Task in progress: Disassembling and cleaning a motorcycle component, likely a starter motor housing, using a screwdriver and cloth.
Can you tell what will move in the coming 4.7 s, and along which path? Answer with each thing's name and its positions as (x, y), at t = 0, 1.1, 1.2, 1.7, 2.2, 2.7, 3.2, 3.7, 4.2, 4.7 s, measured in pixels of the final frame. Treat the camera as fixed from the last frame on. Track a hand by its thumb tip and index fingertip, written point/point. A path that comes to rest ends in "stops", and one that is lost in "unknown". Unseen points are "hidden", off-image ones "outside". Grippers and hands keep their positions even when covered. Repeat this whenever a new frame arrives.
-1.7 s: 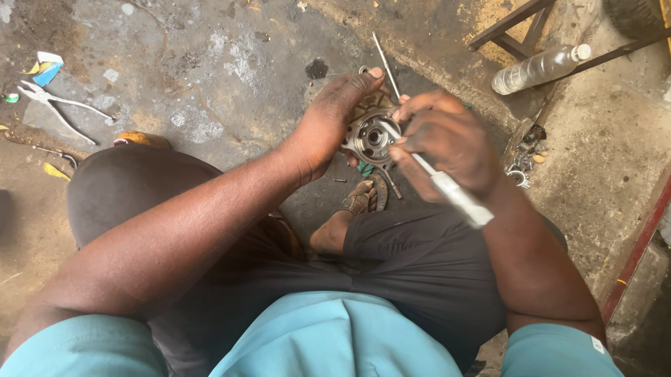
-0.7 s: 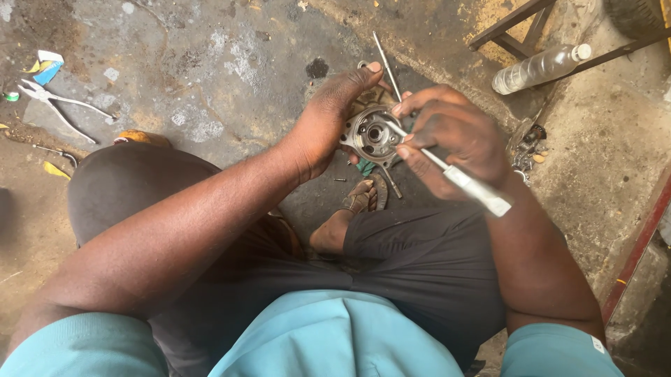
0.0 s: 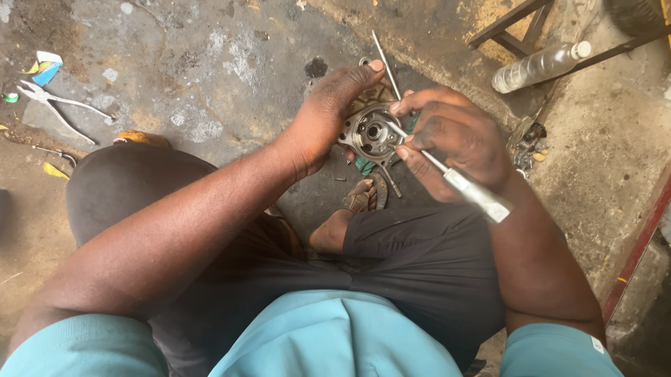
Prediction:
metal motor housing: (371, 124) (366, 121) (366, 119) (366, 125) (367, 142) (334, 74) (337, 82) (333, 93) (343, 92) (342, 128)
screwdriver with silver hex socket handle: (451, 174) (416, 196) (412, 195) (432, 176) (443, 165) (463, 52) (424, 108) (467, 82) (426, 112) (465, 63)
green cloth rag: (365, 165) (365, 165) (365, 165) (365, 165) (365, 165) (365, 165) (365, 165) (365, 165) (405, 139) (426, 137)
left hand: (369, 65)/(379, 86) (366, 72)/(396, 88) (362, 72)/(392, 81) (381, 85)/(393, 89) (383, 92)/(394, 104) (303, 27)/(322, 31) (306, 25)/(342, 30) (314, 40)/(340, 43) (325, 43)/(347, 42) (358, 89)/(371, 92)
right hand: (392, 149)/(408, 149) (365, 179)/(368, 167) (363, 181)/(366, 168) (377, 175)/(393, 168) (388, 181)/(402, 172) (444, 60)/(446, 57) (415, 119)/(434, 118) (457, 91)/(457, 99) (422, 123)/(426, 123) (454, 83)/(456, 85)

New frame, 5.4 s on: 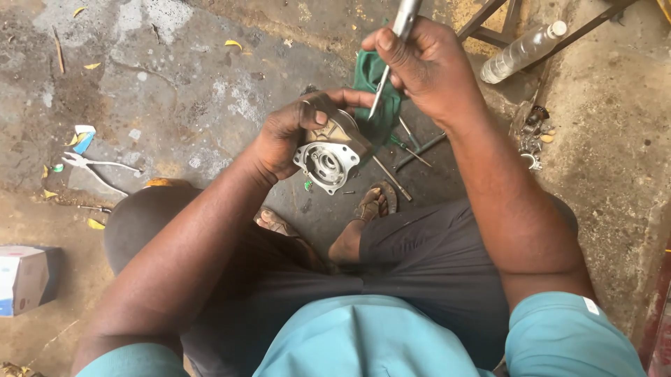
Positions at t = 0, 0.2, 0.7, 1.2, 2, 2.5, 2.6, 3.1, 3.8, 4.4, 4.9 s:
metal motor housing: (330, 149) (324, 145) (315, 140) (314, 140) (321, 140) (313, 138) (323, 149) (359, 176) (338, 153) (317, 126) (320, 121)
screwdriver with silver hex socket handle: (396, 44) (402, 41) (428, 43) (474, 40) (454, 32) (426, 40) (415, 36) (385, 54) (416, 94) (480, 74) (346, 176)
green cloth rag: (375, 92) (373, 112) (373, 80) (382, 100) (368, 85) (349, 64) (360, 62) (323, 104) (343, 118) (330, 101) (324, 153)
left hand: (324, 122)/(372, 100) (311, 113)/(366, 90) (295, 104)/(357, 91) (292, 107)/(356, 100) (307, 108)/(354, 92) (299, 107)/(349, 82) (318, 124)/(361, 94) (366, 167)/(392, 120) (330, 116)/(374, 100) (304, 90)/(330, 80) (317, 83)/(324, 84)
right hand: (384, 41)/(374, 53) (396, 35)/(392, 45) (402, 64)/(398, 50) (441, 64)/(443, 52) (456, 13)/(457, 5) (435, 7)/(420, 19) (418, 18)/(403, 21) (418, 17)/(384, 42) (399, 105)/(393, 104) (448, 88)/(469, 91) (330, 167)/(339, 149)

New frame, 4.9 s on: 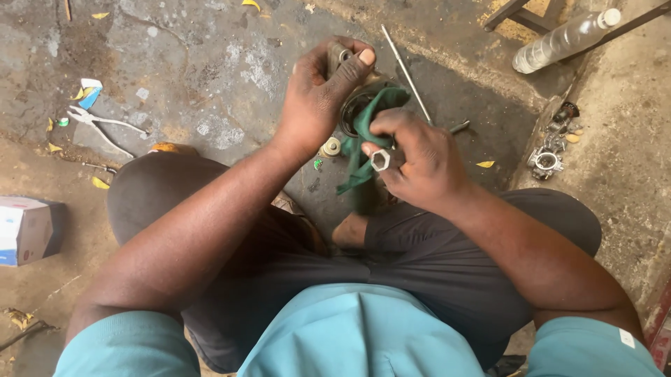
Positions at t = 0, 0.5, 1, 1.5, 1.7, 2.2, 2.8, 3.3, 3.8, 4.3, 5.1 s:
metal motor housing: (359, 96) (352, 85) (348, 73) (346, 71) (346, 76) (353, 78) (363, 108) (364, 96) (350, 70) (327, 52) (324, 40)
screwdriver with silver hex socket handle: (382, 160) (373, 153) (373, 148) (366, 146) (366, 145) (365, 150) (568, 96) (457, 138) (384, 154) (535, 107) (425, 92)
green cloth rag: (369, 134) (367, 112) (352, 137) (347, 145) (351, 131) (350, 134) (495, 78) (383, 138) (384, 91) (361, 98) (363, 73)
left hand: (364, 54)/(368, 56) (363, 51)/(353, 71) (367, 51)/(353, 64) (367, 56)/(350, 65) (366, 57)/(347, 67) (367, 60)/(351, 64) (355, 58)/(380, 63) (344, 46)/(370, 61) (373, 78)/(351, 54) (351, 55)/(332, 34) (343, 41)/(314, 7)
right hand: (366, 149)/(379, 131) (363, 139)/(369, 122) (372, 134)/(370, 116) (362, 133)/(364, 118) (373, 135)/(362, 120) (374, 132)/(361, 122) (543, 83)/(554, 43) (409, 134)/(419, 123) (379, 136)/(376, 105) (513, 105)/(504, 91) (428, 98)/(426, 83)

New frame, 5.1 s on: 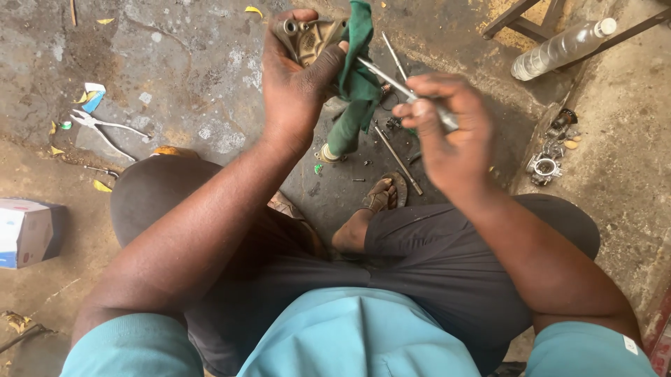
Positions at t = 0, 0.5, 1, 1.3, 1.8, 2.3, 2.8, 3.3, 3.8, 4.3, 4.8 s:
metal motor housing: (318, 47) (326, 66) (323, 65) (320, 66) (319, 71) (323, 70) stops
screwdriver with silver hex socket handle: (415, 98) (369, 108) (373, 97) (370, 99) (355, 108) (367, 98) (368, 96) (373, 88) stops
green cloth rag: (356, 80) (352, 63) (344, 90) (344, 76) (339, 81) (341, 63) (341, 82) stops
left hand: (337, 48)/(309, 16) (311, 31)/(306, 28) (295, 31)/(297, 32) (297, 32)/(300, 37) (299, 29)/(311, 42) (296, 32)/(297, 38) (293, 30)/(297, 38) (291, 28)/(303, 43) (290, 27)/(301, 40) (296, 25)/(302, 41) (297, 21)/(311, 41)
right hand: (419, 104)/(417, 90) (373, 123)/(371, 100) (375, 111)/(373, 86) (372, 111)/(367, 92) (359, 120)/(352, 95) (369, 109)/(365, 89) (375, 106)/(371, 88) stops

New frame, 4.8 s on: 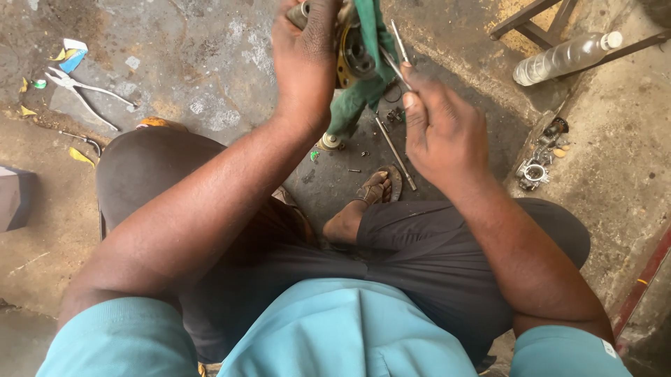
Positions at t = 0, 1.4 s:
screwdriver with silver hex socket handle: (401, 75) (383, 69)

